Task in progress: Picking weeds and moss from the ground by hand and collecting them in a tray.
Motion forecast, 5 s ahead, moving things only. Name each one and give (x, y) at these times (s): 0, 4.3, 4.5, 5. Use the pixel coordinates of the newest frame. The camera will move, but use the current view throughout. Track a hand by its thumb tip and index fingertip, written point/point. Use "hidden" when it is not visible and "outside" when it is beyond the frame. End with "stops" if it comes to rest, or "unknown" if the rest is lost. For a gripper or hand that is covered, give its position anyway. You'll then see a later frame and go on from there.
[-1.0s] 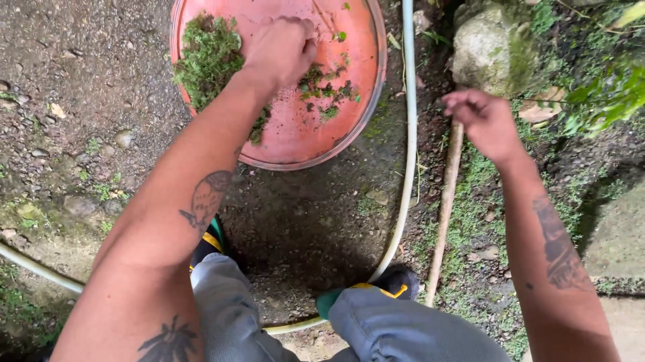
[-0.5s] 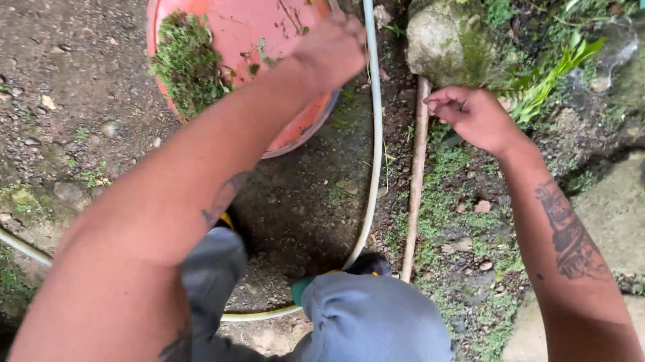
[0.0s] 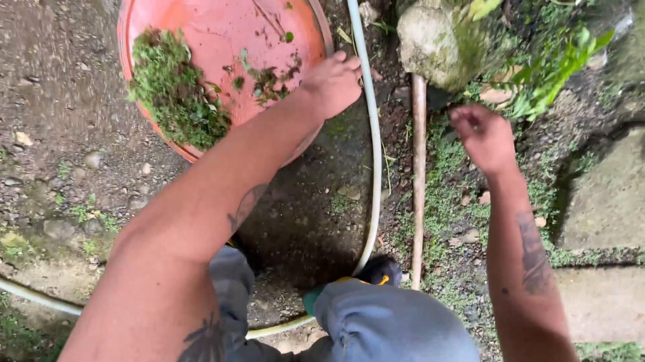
right hand: (459, 118)/(451, 118) (438, 149)/(441, 146) (437, 152)/(441, 141) (440, 149)/(441, 139)

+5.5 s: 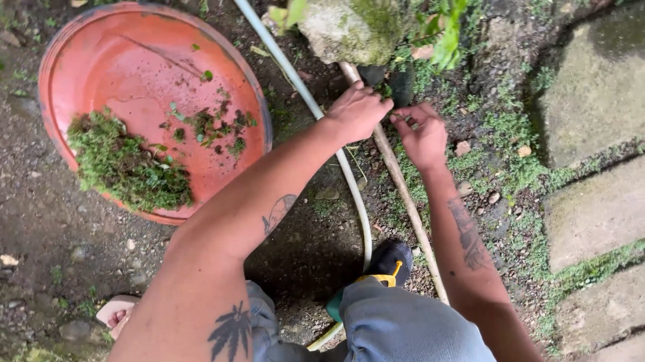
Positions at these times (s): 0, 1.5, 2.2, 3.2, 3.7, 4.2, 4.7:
left hand: (371, 121)/(387, 108) (378, 110)/(382, 107) (389, 139)/(398, 131) (408, 115)/(408, 117) (386, 127)/(396, 124) (404, 110)/(407, 110) (383, 85)/(389, 85)
right hand: (392, 120)/(393, 116) (401, 138)/(400, 133) (408, 142)/(408, 138) (402, 151)/(406, 144) (396, 150)/(401, 146) (414, 146)/(418, 140) (406, 151)/(408, 143)

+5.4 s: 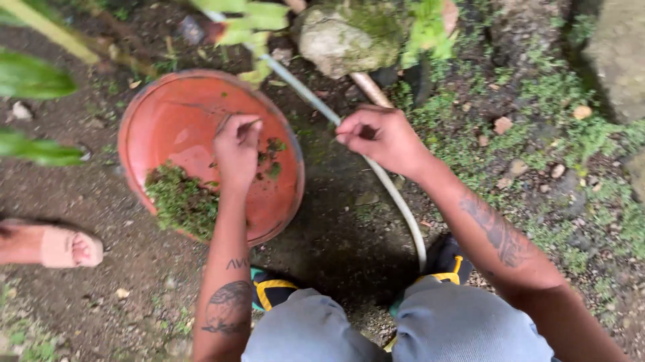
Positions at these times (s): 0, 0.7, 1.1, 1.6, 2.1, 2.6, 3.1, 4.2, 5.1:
left hand: (260, 125)/(260, 119) (245, 123)/(247, 124) (338, 98)/(347, 77) (408, 77)/(410, 65) (403, 103)/(408, 86) (415, 114)/(410, 98) (403, 108)/(402, 91) (280, 81)/(277, 85) (267, 51)/(266, 47)
right hand: (341, 142)/(338, 134) (306, 135)/(307, 129) (402, 97)/(408, 89) (415, 98)/(412, 94) (414, 96)/(413, 95) (427, 116)/(425, 109) (411, 123)/(411, 113) (315, 157)/(306, 154) (397, 96)/(389, 99)

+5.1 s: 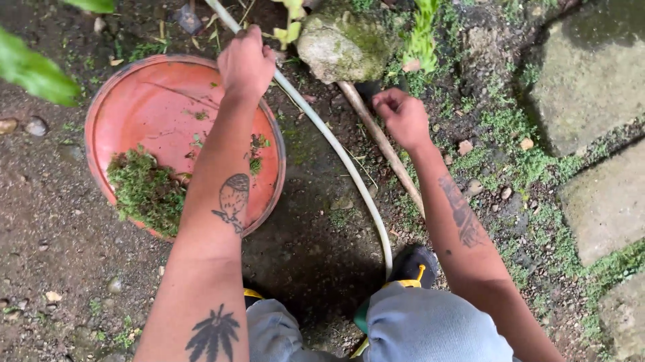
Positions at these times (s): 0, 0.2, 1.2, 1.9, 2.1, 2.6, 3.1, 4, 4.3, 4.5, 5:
round orange plastic tray: (183, 149) (183, 149) (183, 149) (183, 149) (183, 149) (183, 149) (183, 149) (183, 149) (183, 149) (190, 148) (192, 167)
left hand: (264, 51)/(263, 47) (277, 55)/(273, 47) (382, 115)/(379, 112) (379, 117)/(377, 113) (374, 109)/(372, 109) (347, 115)/(346, 121) (360, 110)/(363, 114) (226, 133)/(208, 122) (267, 83)/(272, 88) (280, 121)/(288, 105) (294, 164)/(289, 160)
right hand: (381, 107)/(374, 109) (398, 95)/(399, 85) (405, 91)/(405, 91) (389, 133)/(393, 118) (385, 130)/(385, 113) (390, 121)/(388, 127) (371, 119)/(372, 127) (342, 217)/(337, 213) (348, 220)/(347, 217) (342, 183)/(341, 185) (342, 147)/(342, 144)

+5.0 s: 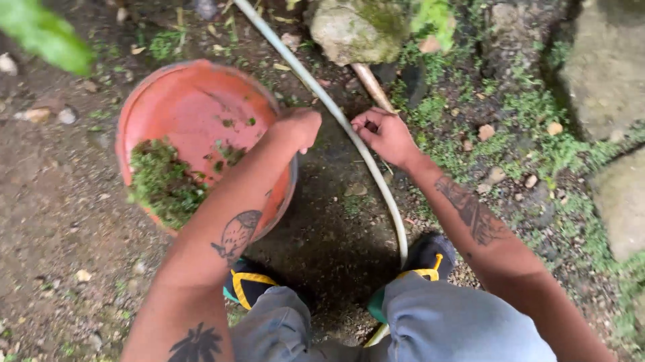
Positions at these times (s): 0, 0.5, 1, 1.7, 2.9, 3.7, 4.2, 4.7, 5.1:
small green weed sprig: hidden hidden hidden hidden (404, 77) (287, 111) (243, 174) hidden hidden
left hand: (307, 149)/(301, 145) (373, 96)/(369, 102) (397, 93)/(398, 96) (392, 48)/(390, 55) (407, 66)/(403, 69) (282, 108)/(276, 102) (212, 142)/(206, 146) (275, 50)/(264, 59) (372, 71)/(362, 78)
right hand: (354, 129)/(355, 127) (420, 91)/(422, 86) (405, 54)/(418, 37) (408, 61)/(410, 59) (409, 77)/(411, 78) (289, 106)/(290, 102) (254, 169)/(252, 161) (387, 80)/(384, 79) (433, 72)/(437, 60)

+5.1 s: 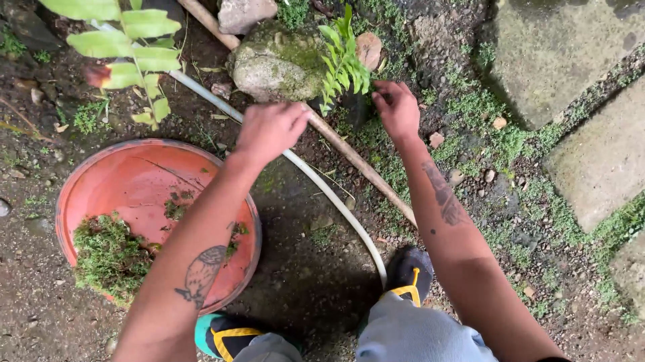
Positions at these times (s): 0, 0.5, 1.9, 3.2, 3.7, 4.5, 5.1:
left hand: (306, 114)/(300, 121) (312, 125)/(301, 132) (337, 124)/(338, 118) (358, 146)/(357, 152) (353, 145)/(346, 152) (324, 143)/(324, 143) (204, 197)/(202, 184)
right hand: (372, 97)/(373, 85) (368, 89)/(370, 87) (343, 126)/(345, 114) (374, 137)/(374, 129) (379, 136)/(380, 134) (347, 147)/(347, 139) (385, 131)/(388, 123)

